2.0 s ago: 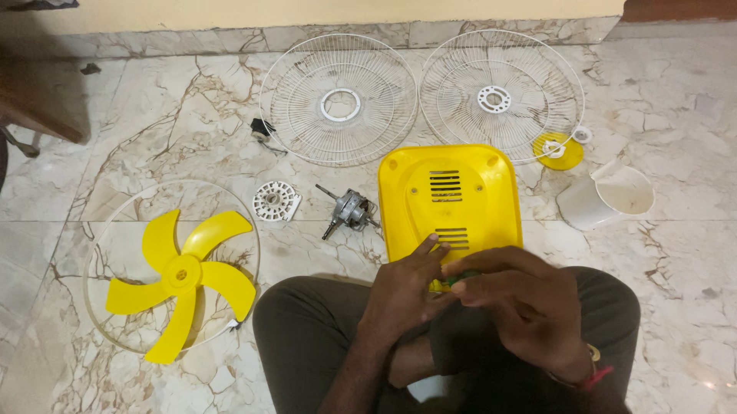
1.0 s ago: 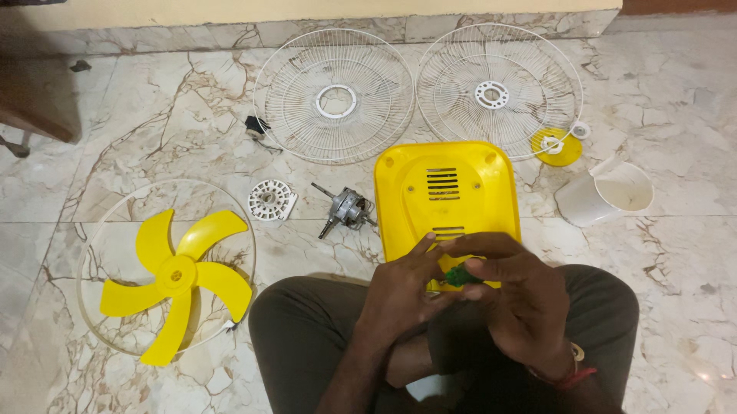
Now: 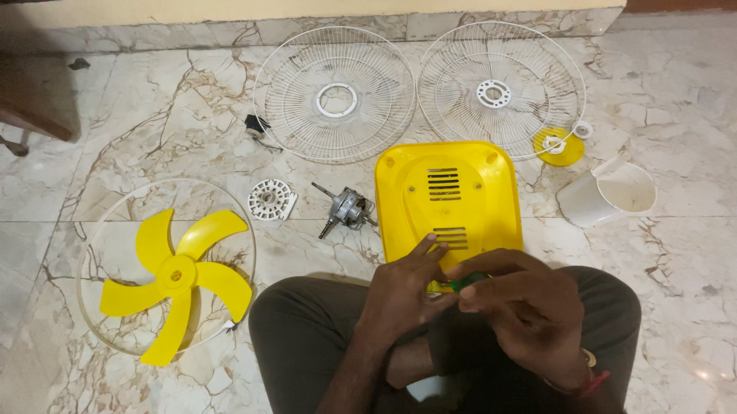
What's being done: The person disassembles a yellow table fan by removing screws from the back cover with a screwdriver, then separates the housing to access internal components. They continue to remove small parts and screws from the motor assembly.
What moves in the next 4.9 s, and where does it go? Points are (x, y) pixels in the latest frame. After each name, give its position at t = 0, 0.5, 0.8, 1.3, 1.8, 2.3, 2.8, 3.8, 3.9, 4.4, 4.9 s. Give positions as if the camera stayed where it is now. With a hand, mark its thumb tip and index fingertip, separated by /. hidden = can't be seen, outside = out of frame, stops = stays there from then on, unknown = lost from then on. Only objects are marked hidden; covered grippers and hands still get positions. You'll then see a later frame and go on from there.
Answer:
left hand: (454, 296)/(445, 249) (454, 296)/(446, 249) (456, 295)/(446, 255) (450, 301)/(442, 277) (455, 295)/(446, 249) (457, 296)/(445, 256) (460, 300)/(447, 258) (457, 300)/(449, 250) (457, 300)/(448, 250) (454, 298)/(447, 250) (437, 302)/(446, 264)
right hand: (476, 297)/(473, 292) (454, 305)/(484, 277) (480, 292)/(466, 283) (463, 303)/(481, 289) (452, 306)/(481, 286) (471, 297)/(479, 268) (481, 284)/(482, 261) (459, 313)/(499, 276) (464, 303)/(497, 274) (451, 304)/(485, 271) (444, 310)/(488, 259)

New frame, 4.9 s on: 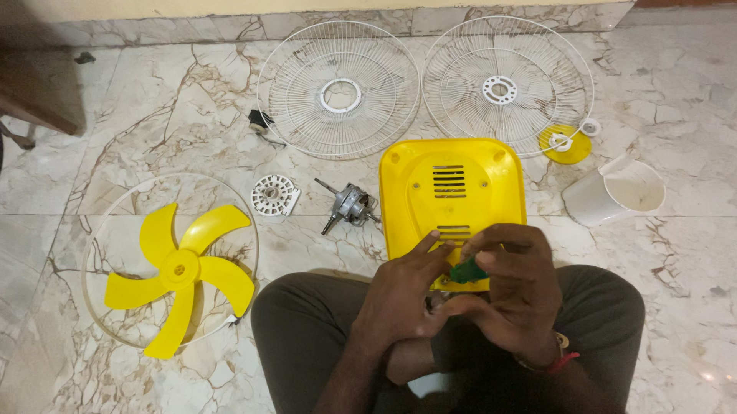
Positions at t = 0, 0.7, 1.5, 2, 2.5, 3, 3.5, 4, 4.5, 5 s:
green-handled screwdriver: (465, 273) (464, 281) (454, 281) (459, 284) (460, 289) (455, 286) (585, 311) (555, 303) (627, 314) (552, 217)
left hand: (439, 299)/(449, 261) (432, 301)/(451, 252) (449, 303)/(457, 250) (453, 303)/(454, 248) (449, 302)/(453, 251) (451, 303)/(454, 248) (448, 304)/(438, 221) (446, 309)/(438, 217) (454, 304)/(437, 219) (456, 301)/(438, 221)
right hand: (446, 307)/(491, 257) (446, 300)/(484, 270) (477, 292)/(471, 275) (480, 282)/(470, 270) (465, 302)/(471, 279) (469, 293)/(469, 275) (461, 297)/(462, 276) (445, 285)/(445, 275) (508, 250)/(511, 242) (514, 212)/(535, 185)

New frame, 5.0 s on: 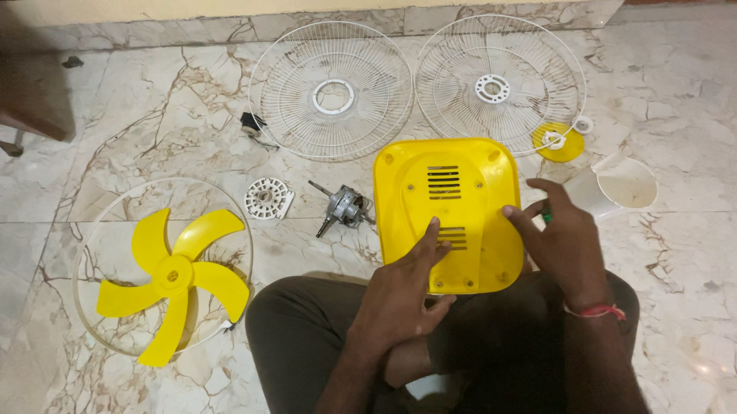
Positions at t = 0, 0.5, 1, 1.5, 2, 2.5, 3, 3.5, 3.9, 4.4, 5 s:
green-handled screwdriver: (547, 215) (530, 223) (547, 219) (554, 214) (589, 213) (571, 215) (551, 212) (497, 189) (497, 198) (499, 183) hidden
yellow fan base cover: (448, 215) (450, 218) (461, 219) (466, 209) (515, 126) (511, 135) (480, 155) (442, 193) (445, 204) (457, 203) (433, 201)
white fan stand housing: hidden hidden hidden (449, 300) (415, 228) (403, 235) (399, 237) (384, 231) (385, 232) (409, 230) (409, 228)
white cylindrical capacitor: hidden hidden hidden hidden (426, 262) (415, 269) (413, 270) (401, 266) (402, 265) hidden hidden
left hand: (452, 301)/(434, 220) (378, 242)/(376, 209) (451, 275)/(439, 240) (446, 271)/(437, 240) (438, 278)/(394, 215) (429, 285)/(377, 217) (424, 288)/(375, 218) (413, 278)/(355, 217) (412, 278)/(358, 216) (412, 264)/(388, 223) (384, 236)/(340, 220)
right hand: (509, 211)/(530, 183) (512, 215)/(515, 192) (521, 215)/(513, 193) (529, 206)/(524, 180) (580, 151)/(577, 134) (566, 159)/(565, 142) (533, 164)/(535, 147) (483, 188)/(486, 172) (483, 201)/(486, 185) (480, 179)/(484, 175) (441, 218)/(435, 207)

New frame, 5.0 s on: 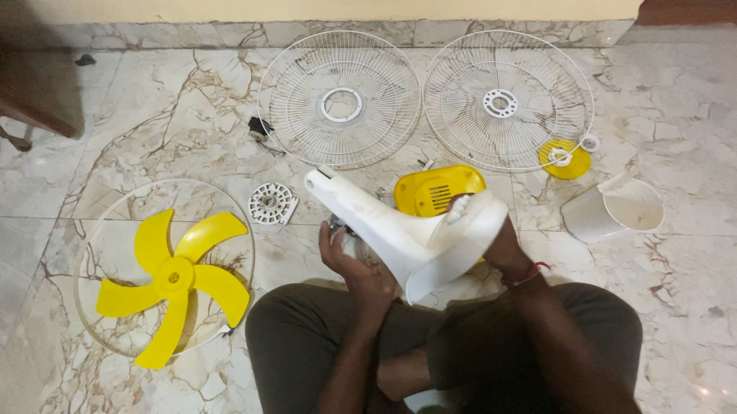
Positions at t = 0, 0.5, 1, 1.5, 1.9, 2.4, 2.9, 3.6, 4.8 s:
green-handled screwdriver: hidden hidden (465, 233) (493, 288) (485, 288) (470, 287) (449, 286) (484, 274) hidden
white fan stand housing: (415, 239) (403, 247) (384, 240) (364, 238) (354, 236) (334, 228) (343, 229) (360, 236) (377, 233)
white cylindrical capacitor: hidden hidden (420, 287) (420, 289) (411, 287) (400, 275) (405, 282) (438, 254) (377, 277)
left hand: (390, 246)/(347, 229) (384, 258)/(366, 229) (346, 239)/(375, 227) (327, 236)/(352, 215) (322, 237)/(347, 218) (309, 237)/(340, 221) (318, 236)/(348, 218) (337, 245)/(382, 230) (344, 242)/(378, 232)
right hand: (447, 229)/(442, 218) (434, 233)/(432, 218) (440, 249)/(438, 224) (438, 289)/(442, 290) (434, 289)/(433, 286) (426, 282)/(422, 281) (409, 298)/(410, 269) (442, 267)/(444, 245) (396, 287)/(396, 281)

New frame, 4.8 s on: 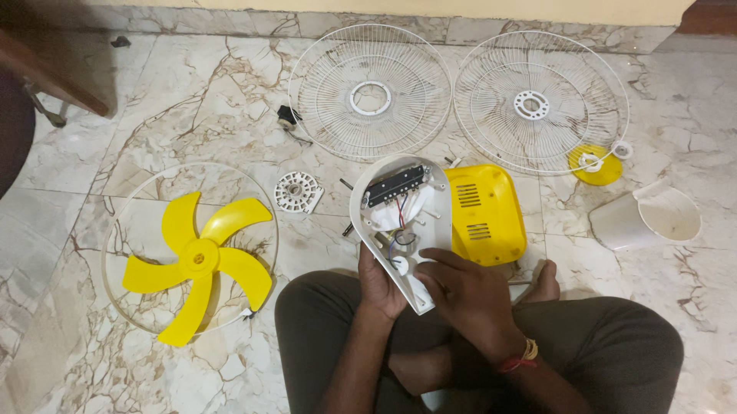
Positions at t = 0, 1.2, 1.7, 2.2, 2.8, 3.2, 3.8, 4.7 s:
yellow fan base cover: (478, 215) (478, 215) (478, 215) (478, 215) (478, 212) (486, 215) (693, 239) (668, 324)
white fan stand housing: (401, 224) (416, 233) (409, 236) (480, 262) outside outside outside outside
left hand: (367, 232)/(401, 223) (383, 232)/(414, 225) (376, 232)/(416, 222) (423, 249)/(454, 254) (447, 237)/(435, 240) (442, 236)/(445, 246) (605, 232)/(592, 245) (623, 299)/(601, 295)
right hand: (420, 277)/(420, 271) (423, 263)/(434, 251) (499, 244)/(506, 233) (529, 253)/(522, 239) outside outside outside outside

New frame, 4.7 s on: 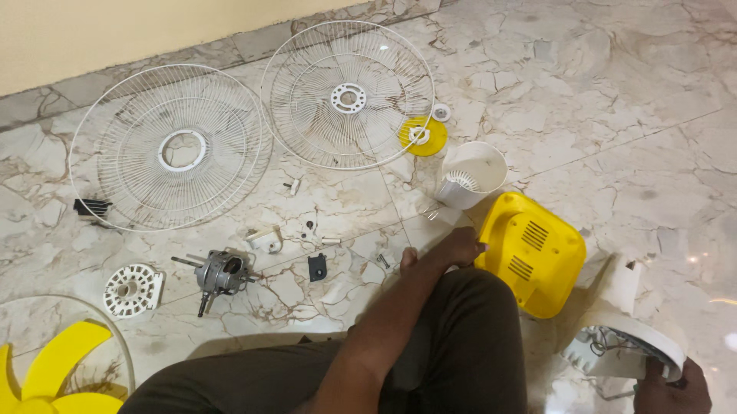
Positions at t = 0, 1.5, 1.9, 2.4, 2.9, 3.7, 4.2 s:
green-handled screwdriver: hidden (289, 267) (294, 269) (300, 271) (299, 266) (310, 282) (330, 226)
yellow fan base cover: (530, 253) (533, 235) stops
black plastic bracket with metal link: (91, 208) (91, 208) (91, 208) (97, 207) (59, 223) (174, 278) (232, 297)
left hand: (488, 248)/(474, 250) (233, 266)/(196, 249) (131, 228)/(101, 222) (119, 220)/(86, 211) (85, 242)/(66, 223) (188, 274)/(219, 259) (272, 291)/(247, 274)
right hand: (651, 332)/(663, 333) (290, 244)/(297, 238) (290, 248)/(295, 241) (296, 246)/(300, 241) (301, 237)/(305, 240) (330, 287)/(314, 276) (330, 247)/(329, 237)

